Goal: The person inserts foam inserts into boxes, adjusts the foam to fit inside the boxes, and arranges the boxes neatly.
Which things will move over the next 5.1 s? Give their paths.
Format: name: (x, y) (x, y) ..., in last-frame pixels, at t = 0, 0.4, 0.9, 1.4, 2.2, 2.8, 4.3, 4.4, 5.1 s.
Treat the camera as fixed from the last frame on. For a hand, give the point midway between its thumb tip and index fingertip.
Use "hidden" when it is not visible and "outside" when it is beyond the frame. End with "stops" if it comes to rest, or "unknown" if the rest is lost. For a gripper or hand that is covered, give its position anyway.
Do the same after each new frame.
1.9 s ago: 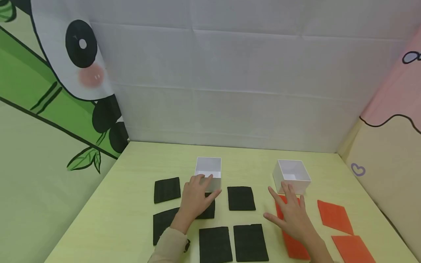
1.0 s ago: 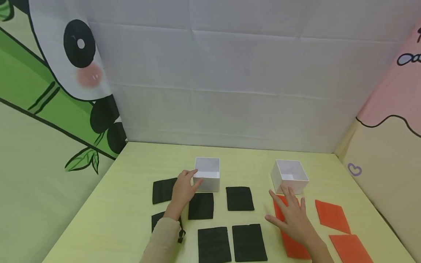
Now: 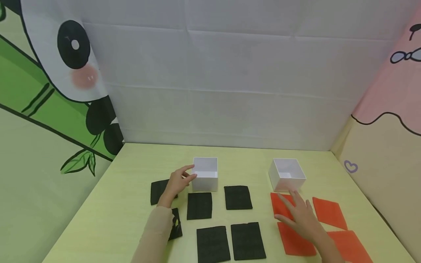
orange foam square: (282, 205) (282, 205) (282, 205) (282, 205) (282, 205) (286, 206) (282, 201) (281, 199) (269, 191)
right hand: (270, 204) (273, 207) (277, 207) (279, 206) (277, 206) (281, 204) (281, 192) (279, 191) (268, 183)

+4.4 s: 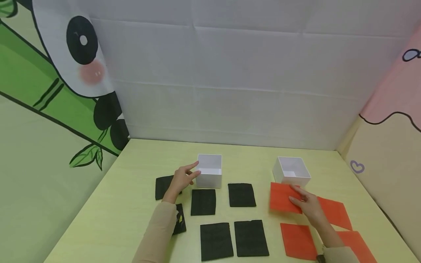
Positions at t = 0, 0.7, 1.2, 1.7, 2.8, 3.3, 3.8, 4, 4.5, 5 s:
orange foam square: (285, 198) (273, 190) (266, 184) (256, 176) (223, 162) (215, 161) (212, 162) stops
right hand: (283, 190) (272, 181) (265, 176) (255, 171) (224, 156) (216, 156) (215, 155) (215, 156) stops

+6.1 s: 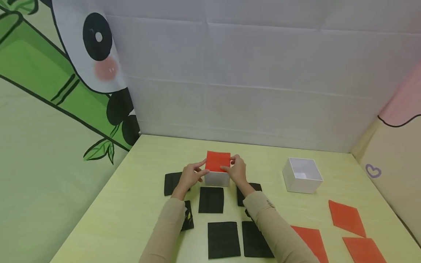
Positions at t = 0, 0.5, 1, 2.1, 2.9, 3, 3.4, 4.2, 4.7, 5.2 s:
right hand: (219, 162) (206, 164) (204, 169) (207, 173) (209, 175) (211, 176) (213, 177) (216, 175) (215, 176) (214, 169)

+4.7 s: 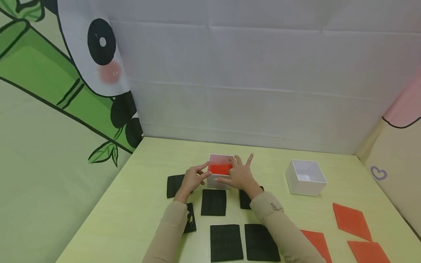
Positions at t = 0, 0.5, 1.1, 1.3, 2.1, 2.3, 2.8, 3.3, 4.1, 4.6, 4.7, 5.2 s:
right hand: (218, 178) (217, 171) (224, 173) (226, 176) (244, 191) (249, 195) (262, 208) (274, 220) (296, 239) (301, 248) stops

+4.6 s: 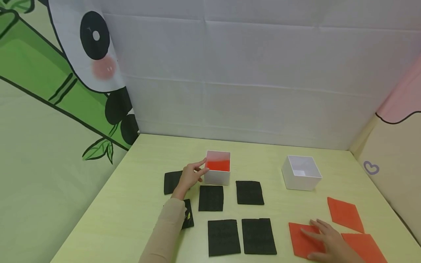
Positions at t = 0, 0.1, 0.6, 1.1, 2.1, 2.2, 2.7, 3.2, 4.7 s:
orange foam square: (307, 241) (307, 241) (307, 241) (308, 242) (304, 234) (304, 233) (298, 224) (284, 209) (264, 182)
right hand: (296, 242) (297, 243) (296, 244) (296, 243) (299, 228) (299, 226) (294, 215) (279, 202) (260, 177)

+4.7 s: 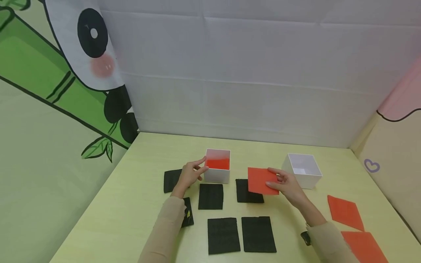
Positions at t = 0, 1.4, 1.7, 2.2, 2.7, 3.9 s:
orange foam square: (263, 181) (237, 163) (230, 161) (221, 158) (217, 158) (216, 160)
right hand: (260, 175) (238, 155) (232, 153) (224, 150) (219, 151) (215, 159)

